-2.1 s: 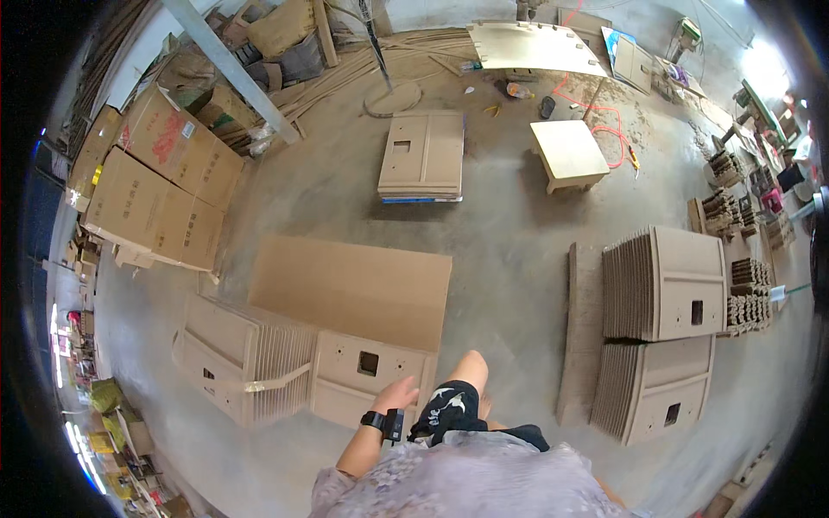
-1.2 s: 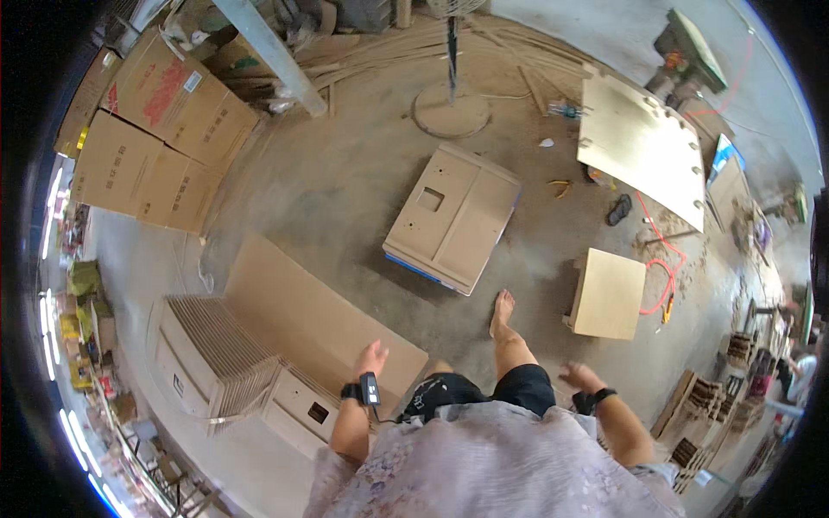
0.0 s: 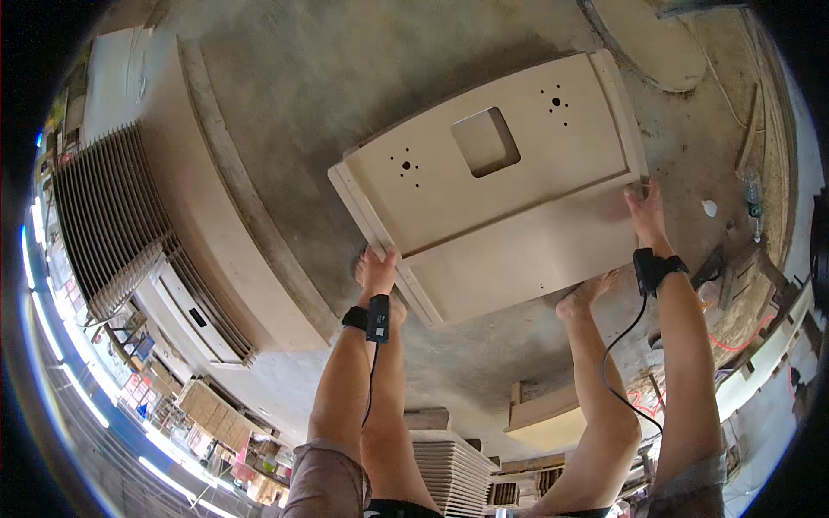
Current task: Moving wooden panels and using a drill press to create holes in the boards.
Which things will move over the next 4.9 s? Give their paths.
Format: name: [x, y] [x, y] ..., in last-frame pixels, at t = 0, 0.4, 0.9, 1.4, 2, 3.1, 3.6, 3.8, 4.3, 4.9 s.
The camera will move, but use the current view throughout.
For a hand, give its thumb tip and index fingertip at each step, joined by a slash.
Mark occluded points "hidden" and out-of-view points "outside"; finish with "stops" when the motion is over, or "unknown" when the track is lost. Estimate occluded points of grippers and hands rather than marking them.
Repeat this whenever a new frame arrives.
brown wooden panels with square cutout: [499, 201] [529, 208] [554, 367] [547, 401] [526, 258] [524, 221] [524, 219] [531, 235] [516, 379] [457, 442]
left hand: [390, 249]/[369, 246] [405, 251]/[390, 258] [415, 361]/[398, 357] [405, 358]/[399, 330] [379, 276]/[387, 290] [394, 262]/[390, 257] [389, 255]/[393, 259] [377, 262]/[383, 271] [364, 360]/[381, 376] [363, 451]/[394, 447]
right hand: [627, 190]/[651, 178] [668, 195]/[672, 198] [702, 360]/[707, 357] [700, 383]/[700, 354] [720, 216]/[702, 228] [661, 185]/[668, 189] [674, 194]/[676, 195] [694, 215]/[693, 212] [706, 350]/[701, 346] [669, 347]/[668, 298]

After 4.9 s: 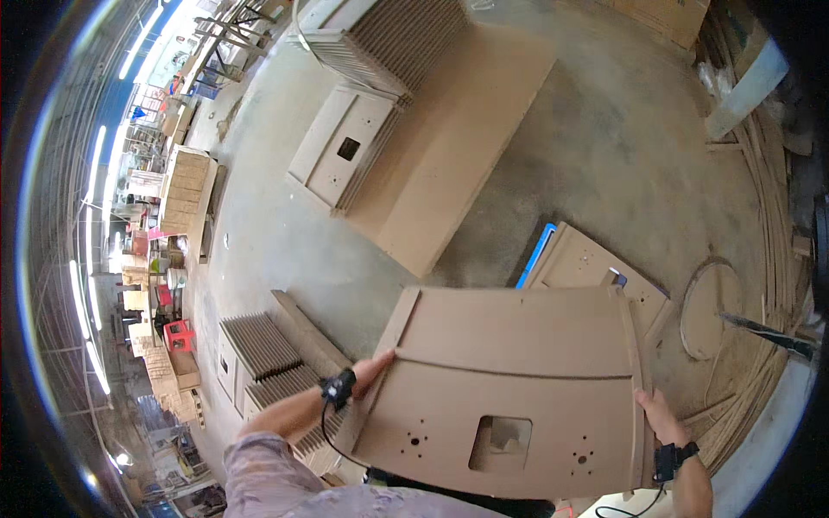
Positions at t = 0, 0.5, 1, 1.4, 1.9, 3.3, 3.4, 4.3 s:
brown wooden panels with square cutout: [508, 386] [445, 388] [426, 346] [408, 335] [397, 328] [428, 363] [424, 364] [311, 184]
left hand: [397, 350]/[401, 370] [363, 365]/[373, 384] [361, 350]/[372, 368] [342, 355]/[354, 357] [333, 347]/[346, 347] [350, 374]/[356, 386] [347, 375]/[354, 387] [262, 249]/[276, 246]
right hand: [642, 393]/[642, 386] [563, 386]/[568, 388] [502, 307]/[514, 324] [508, 298]/[513, 304] [509, 278]/[508, 282] [532, 308]/[535, 315] [533, 309]/[535, 315] [380, 106]/[396, 107]

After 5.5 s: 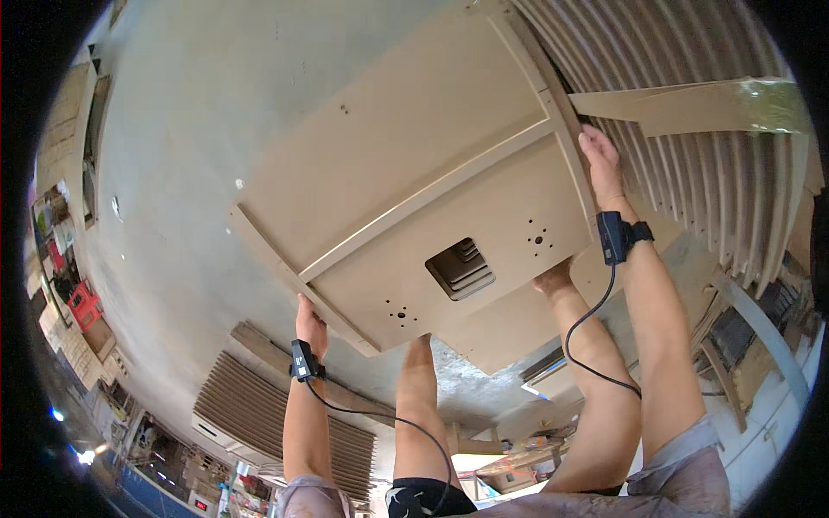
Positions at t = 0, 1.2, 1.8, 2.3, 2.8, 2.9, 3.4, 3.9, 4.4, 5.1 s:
brown wooden panels with square cutout: [421, 207] [418, 180] [414, 167] [426, 166] [434, 158] [431, 159] [436, 160] [424, 181] [418, 174] [416, 175]
left hand: [298, 295]/[311, 286] [349, 130]/[328, 125] [310, 141]/[297, 145] [312, 130]/[302, 128] [319, 124]/[309, 124] [314, 117]/[310, 116] [285, 111]/[296, 134] [240, 136]/[262, 150] [226, 190]/[258, 206] [308, 44]/[323, 61]
right hand: [579, 139]/[579, 129] [534, 270]/[510, 268] [544, 253]/[527, 252] [537, 251]/[515, 255] [543, 247]/[523, 249] [548, 257]/[522, 253] [585, 229]/[557, 209] [510, 271]/[487, 260] [579, 239]/[559, 225] [560, 261]/[529, 243]

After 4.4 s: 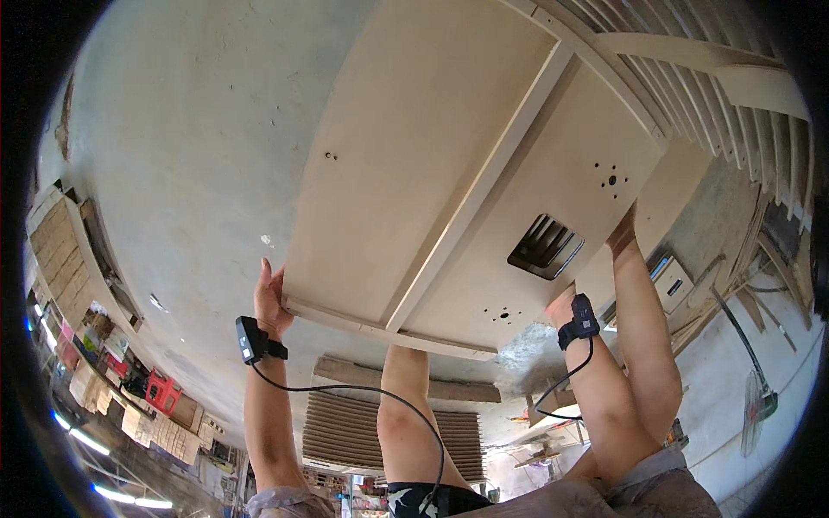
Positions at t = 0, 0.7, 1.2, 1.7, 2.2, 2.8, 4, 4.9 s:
brown wooden panels with square cutout: [466, 175] [458, 168] [523, 156] [521, 163] [479, 169] [488, 193] [547, 235] [547, 235]
left hand: [261, 259]/[301, 257] [276, 78]/[302, 85] [382, 37]/[359, 48] [389, 37]/[358, 45] [278, 157]/[296, 160] [289, 187]/[287, 187] [399, 385]/[385, 364] [641, 337]/[639, 319]
right hand: [636, 180]/[610, 167] [628, 214]/[590, 200] [627, 211]/[585, 196] [626, 213]/[587, 201] [607, 225]/[569, 217] [621, 223]/[591, 208] [569, 385]/[569, 377] [595, 382]/[595, 379]

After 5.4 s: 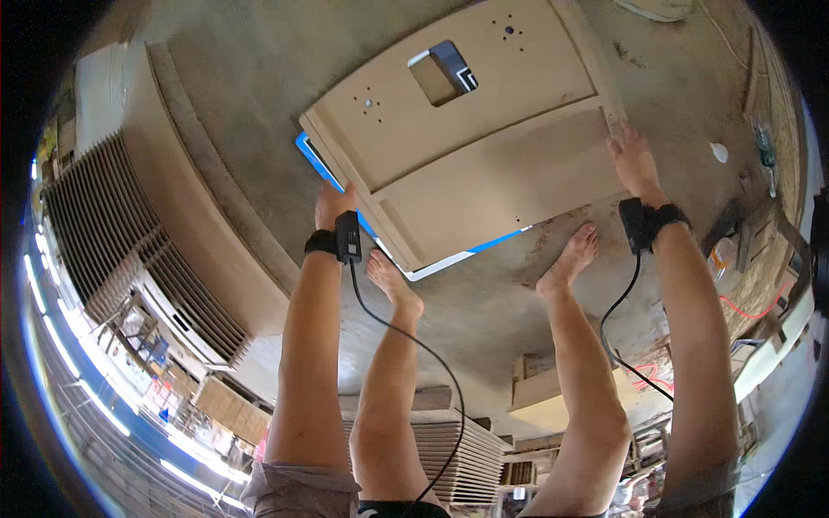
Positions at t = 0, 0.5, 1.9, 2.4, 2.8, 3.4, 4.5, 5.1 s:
brown wooden panels with square cutout: [466, 136] [459, 143] [480, 365] [456, 257] [456, 139] [465, 149] [453, 246] [312, 264]
left hand: [357, 181]/[334, 185] [361, 187]/[339, 198] [350, 309]/[338, 307] [337, 238]/[354, 229] [309, 184]/[334, 189] [383, 205]/[373, 219] [327, 286]/[350, 292] [270, 303]/[281, 279]
right hand: [611, 143]/[625, 125] [609, 102]/[629, 97] [684, 363]/[681, 331] [762, 201]/[741, 190] [677, 58]/[672, 66] [595, 55]/[608, 47] [693, 164]/[695, 131] [729, 111]/[681, 106]

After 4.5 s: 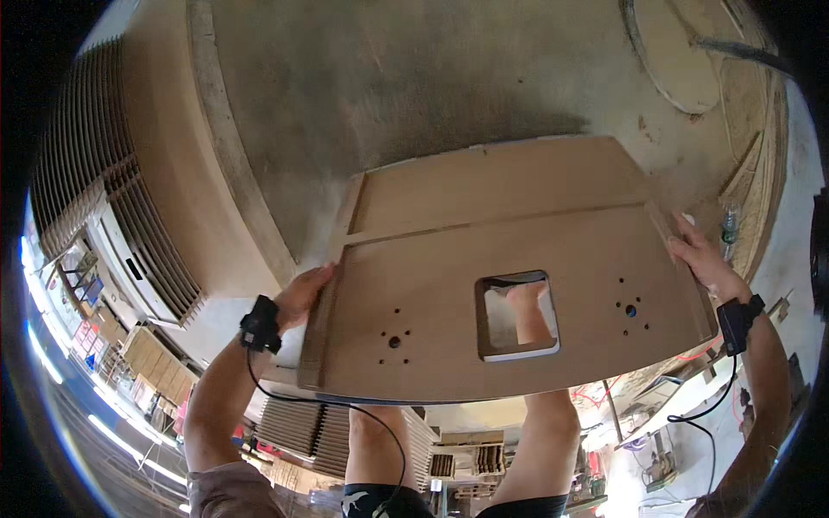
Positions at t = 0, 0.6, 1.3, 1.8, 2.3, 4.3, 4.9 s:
brown wooden panels with square cutout: [505, 259] [443, 244] [459, 240] [477, 256] [463, 263] [144, 274] [157, 260]
left hand: [330, 262]/[346, 270] [270, 272]/[284, 247] [284, 231]/[297, 223] [274, 246]/[295, 235] [340, 253]/[351, 256] [203, 354]/[204, 341] [202, 332]/[209, 325]
right hand: [675, 237]/[682, 210] [719, 219]/[687, 202] [716, 240]/[693, 222] [680, 259]/[662, 237] [676, 243]/[670, 234] [98, 210]/[105, 180] [111, 184]/[115, 157]

